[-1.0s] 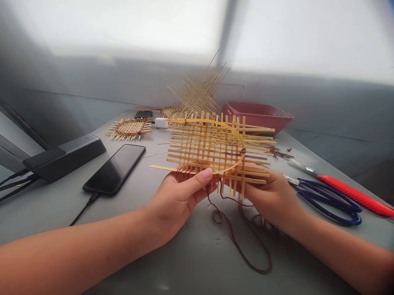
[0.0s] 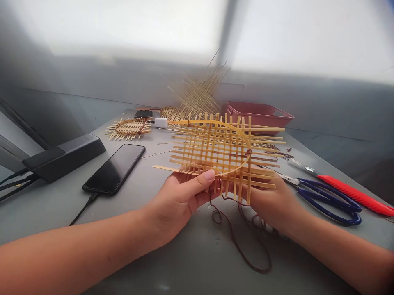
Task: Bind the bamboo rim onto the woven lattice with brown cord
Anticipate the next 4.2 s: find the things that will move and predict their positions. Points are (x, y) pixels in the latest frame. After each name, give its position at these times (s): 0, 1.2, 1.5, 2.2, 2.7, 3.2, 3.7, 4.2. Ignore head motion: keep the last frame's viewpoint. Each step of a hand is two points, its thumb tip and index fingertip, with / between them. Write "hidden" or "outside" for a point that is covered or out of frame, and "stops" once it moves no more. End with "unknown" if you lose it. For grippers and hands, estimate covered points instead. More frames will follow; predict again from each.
woven bamboo lattice with rim: (215, 152) (219, 153) (219, 153) (202, 152) (209, 156) (207, 159) (201, 155) (210, 154)
brown cord: (249, 228) (249, 228) (249, 228) (249, 228) (250, 236) (249, 235) (246, 216) (240, 222)
left hand: (219, 170)/(227, 167) (222, 172)/(228, 169) (222, 173)/(228, 163) (210, 166)/(210, 162) (222, 174)/(225, 174) (219, 176)/(223, 173) (211, 169)/(212, 163) (220, 174)/(220, 169)
right hand: (221, 188)/(217, 182) (225, 182)/(223, 180) (225, 179)/(220, 176) (250, 159)/(256, 156) (226, 183)/(217, 183) (234, 189)/(218, 191) (256, 173)/(250, 179) (231, 186)/(222, 192)

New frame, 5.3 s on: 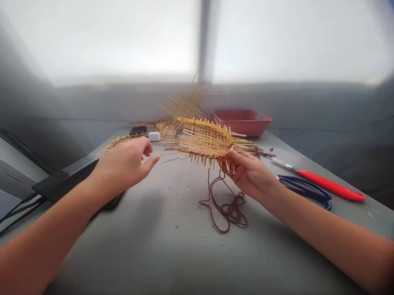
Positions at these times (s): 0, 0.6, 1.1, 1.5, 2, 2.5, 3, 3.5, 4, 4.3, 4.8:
left hand: (160, 162)/(151, 159) (140, 168)/(127, 162) (119, 168)/(126, 163) (120, 171)/(120, 169) (121, 171)/(122, 171) (121, 170)/(123, 169) (144, 168)/(132, 155) (145, 163)/(136, 154) (147, 165)/(139, 153) stops

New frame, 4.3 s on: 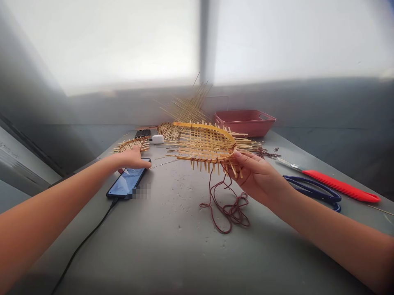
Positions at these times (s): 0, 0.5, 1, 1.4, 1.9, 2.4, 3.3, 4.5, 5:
woven bamboo lattice with rim: (206, 144) (206, 145) (206, 145) (198, 151) (187, 150) (184, 153) (194, 152) (187, 162) (177, 157)
brown cord: (231, 211) (231, 211) (231, 211) (231, 211) (222, 211) (209, 207) (219, 205) (205, 212) (212, 196)
left hand: (151, 166)/(143, 155) (150, 165)/(143, 156) (209, 167)/(207, 162) (194, 160)/(201, 160) (186, 164)/(188, 162) (188, 166)/(191, 165) (192, 168)/(197, 167) (199, 175)/(202, 182) (188, 164)/(188, 168)
right hand: (230, 152)/(227, 148) (230, 152)/(226, 148) (232, 151)/(227, 148) (218, 181)/(209, 167) (204, 186)/(206, 186) (201, 192)/(199, 198) (225, 152)/(223, 153) (205, 192)/(200, 201) (222, 175)/(221, 171)

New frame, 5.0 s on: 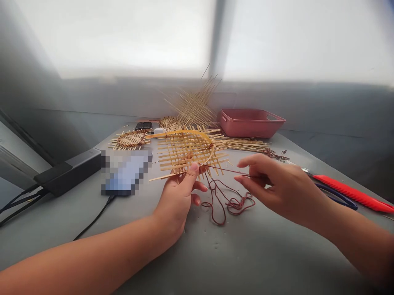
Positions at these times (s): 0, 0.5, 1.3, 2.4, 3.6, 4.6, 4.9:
woven bamboo lattice with rim: (188, 152) (186, 153) (188, 156) (190, 155) (192, 155) (205, 155) (214, 156)
brown cord: (229, 200) (227, 189) (243, 160) (245, 154) (246, 170) (246, 195) (242, 197)
left hand: (203, 161)/(199, 165) (199, 163)/(198, 168) (201, 165)/(200, 167) (201, 166)/(202, 168) (202, 166)/(202, 168) (214, 173)/(214, 178) (219, 177)/(218, 180)
right hand: (240, 176)/(240, 171) (310, 121)/(300, 150) (300, 125)/(290, 153) (258, 150)/(258, 166) (246, 169)/(257, 177) (234, 186)/(236, 187) (242, 189)/(232, 192)

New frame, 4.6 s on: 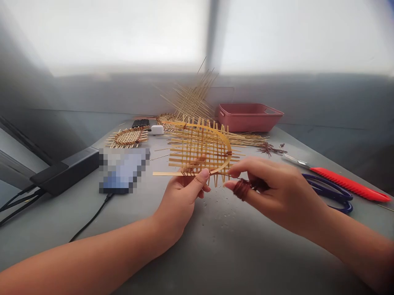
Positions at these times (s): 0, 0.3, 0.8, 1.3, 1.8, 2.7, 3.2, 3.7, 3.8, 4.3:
woven bamboo lattice with rim: (201, 150) (209, 150) (215, 150) (212, 149) (212, 149) (215, 154) (212, 151) (212, 149) (212, 148) (209, 150)
brown cord: (241, 188) (237, 190) (239, 189) (240, 190) (244, 189) (241, 195) (235, 195) (236, 198) stops
left hand: (210, 168)/(210, 172) (215, 171)/(214, 174) (223, 176)/(222, 171) (226, 177)/(224, 171) (224, 178)/(221, 173) (227, 183)/(226, 169) (232, 185)/(224, 173) (225, 181)/(212, 169) (224, 179)/(211, 169) (222, 175)/(214, 168)
right hand: (229, 179)/(232, 181) (238, 182)/(228, 186) (242, 179)/(229, 182) (241, 180)/(230, 183) (244, 181)/(234, 183) (243, 184)/(234, 187) (238, 184)/(228, 190) (236, 188)/(226, 190) (238, 189)/(226, 190) (238, 188)/(228, 188)

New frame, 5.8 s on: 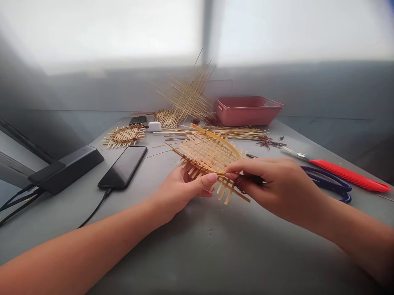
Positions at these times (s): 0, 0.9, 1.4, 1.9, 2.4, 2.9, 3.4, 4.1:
woven bamboo lattice with rim: (208, 156) (208, 154) (190, 130) (178, 126) (174, 125) (175, 125) (180, 128) (189, 130)
brown cord: (241, 185) (233, 195) (240, 184) (287, 217) (240, 204) (240, 204) (233, 211) (243, 195)
left hand: (220, 175)/(218, 169) (220, 177)/(216, 171) (201, 158)/(193, 154) (192, 150)/(183, 149) (189, 148)/(180, 147) (189, 148)/(181, 147) (192, 149)/(184, 150) (196, 152)/(191, 151)
right hand: (237, 174)/(227, 180) (228, 182)/(225, 190) (239, 175)/(219, 175) (274, 180)/(249, 199) (244, 183)/(244, 184) (270, 206)/(268, 209) (257, 209)/(269, 223) (252, 170)/(250, 181)

